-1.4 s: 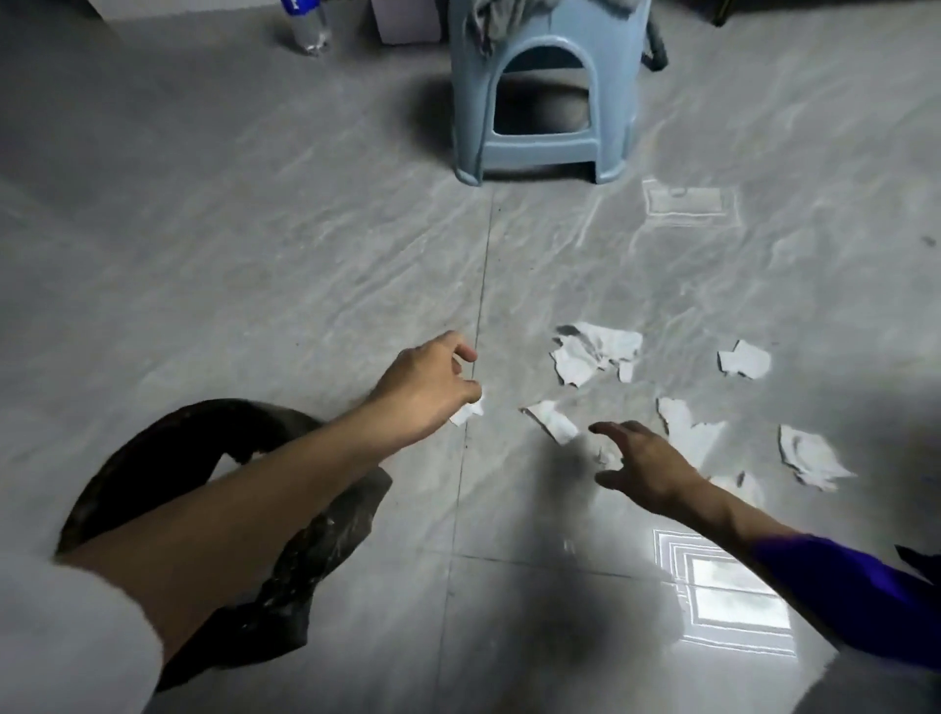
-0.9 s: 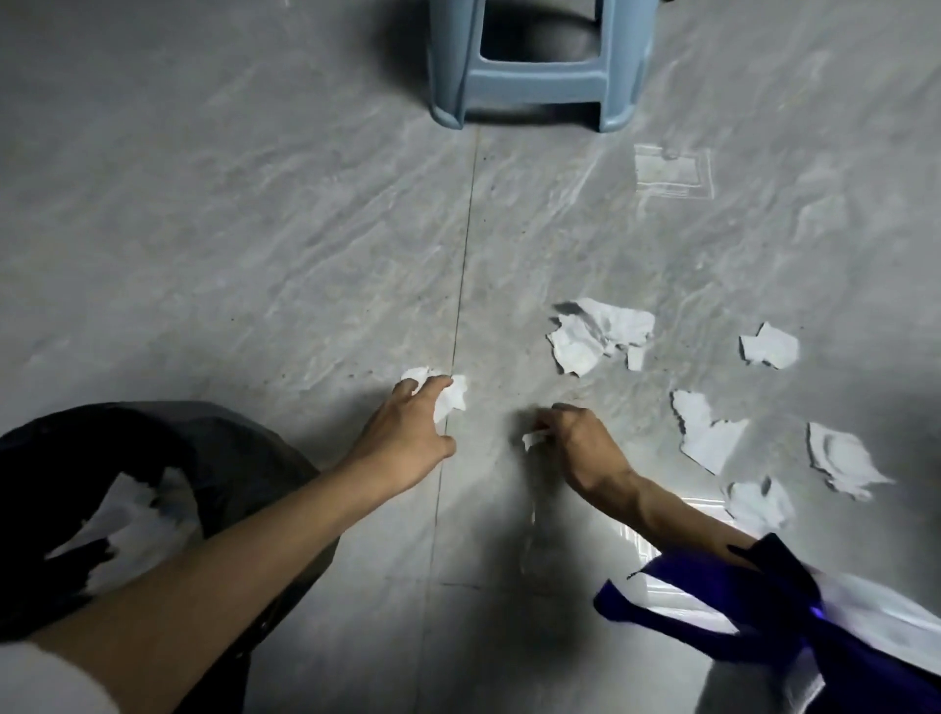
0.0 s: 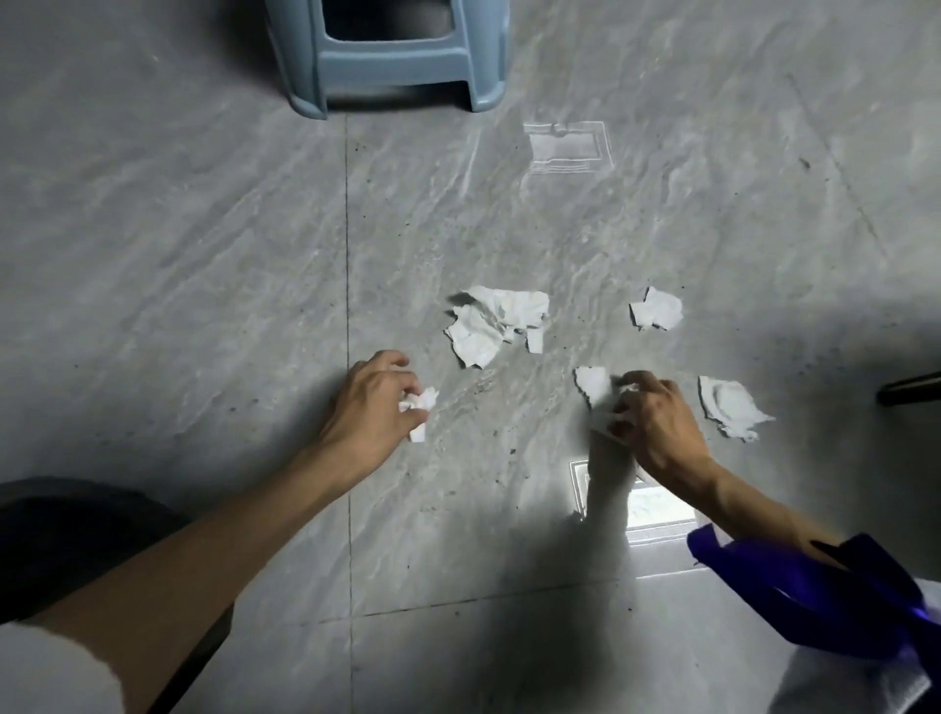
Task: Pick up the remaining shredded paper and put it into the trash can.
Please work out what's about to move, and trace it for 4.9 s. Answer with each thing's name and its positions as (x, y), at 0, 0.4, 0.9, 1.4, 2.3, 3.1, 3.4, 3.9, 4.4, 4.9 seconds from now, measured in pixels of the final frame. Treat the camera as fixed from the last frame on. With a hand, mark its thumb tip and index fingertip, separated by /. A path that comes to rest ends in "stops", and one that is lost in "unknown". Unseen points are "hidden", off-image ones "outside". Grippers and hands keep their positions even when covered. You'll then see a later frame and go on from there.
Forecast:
small white paper scrap: (419, 408) (489, 389) (475, 403) outside hidden hidden hidden hidden hidden hidden
V-shaped white paper scrap: (601, 392) (672, 458) (642, 445) (66, 535) hidden hidden hidden hidden hidden hidden
jagged white paper scrap: (473, 337) (480, 341) (494, 368) outside hidden hidden hidden hidden hidden hidden
large torn white paper piece: (512, 309) (512, 309) (512, 309) (512, 309) (512, 309) (512, 309) (512, 309) (531, 356) (463, 364) (359, 380)
wrinkled white paper piece: (732, 406) (732, 406) (732, 406) (732, 406) (732, 406) (716, 398) (705, 402) (707, 404) (672, 327) (527, 367)
small flat white paper scrap: (657, 309) (657, 309) (657, 309) (657, 309) (657, 309) (657, 309) (657, 309) (657, 309) (654, 309) (504, 349)
left hand: (422, 411)/(416, 396) (486, 387)/(485, 374) (488, 381)/(491, 349) outside (227, 383)/(241, 344) (487, 377)/(490, 329) (511, 355)/(521, 297) (532, 371)/(532, 359) (483, 382)/(483, 339) (352, 405)/(350, 378)
right hand: (616, 427)/(616, 420) (669, 473)/(697, 491) (619, 440)/(632, 439) (45, 534)/(53, 549) (485, 418)/(480, 409) (726, 422)/(722, 417) (739, 424)/(718, 417) (731, 427)/(717, 412) (662, 324)/(681, 300) (509, 374)/(507, 365)

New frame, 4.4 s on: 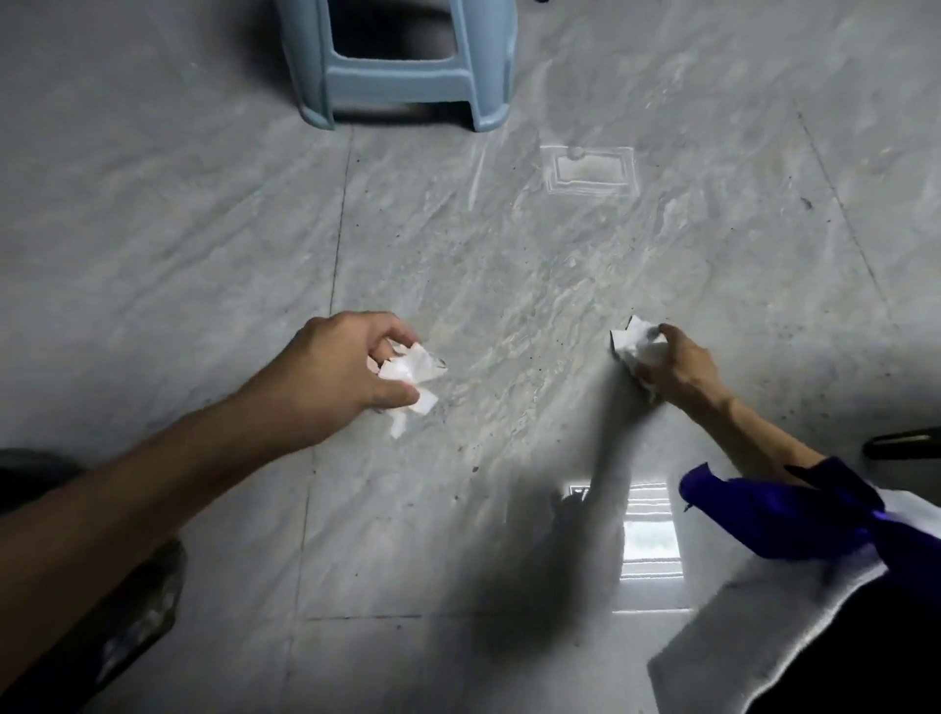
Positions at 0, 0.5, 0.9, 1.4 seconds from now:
large torn white paper piece: (410, 378) (292, 385) outside hidden
wrinkled white paper piece: (647, 358) (477, 388) outside hidden
small flat white paper scrap: (634, 339) (467, 366) (18, 501) hidden
left hand: (422, 399)/(426, 356) (266, 411)/(266, 385) outside outside
right hand: (635, 354)/(658, 331) (460, 393)/(460, 383) outside outside

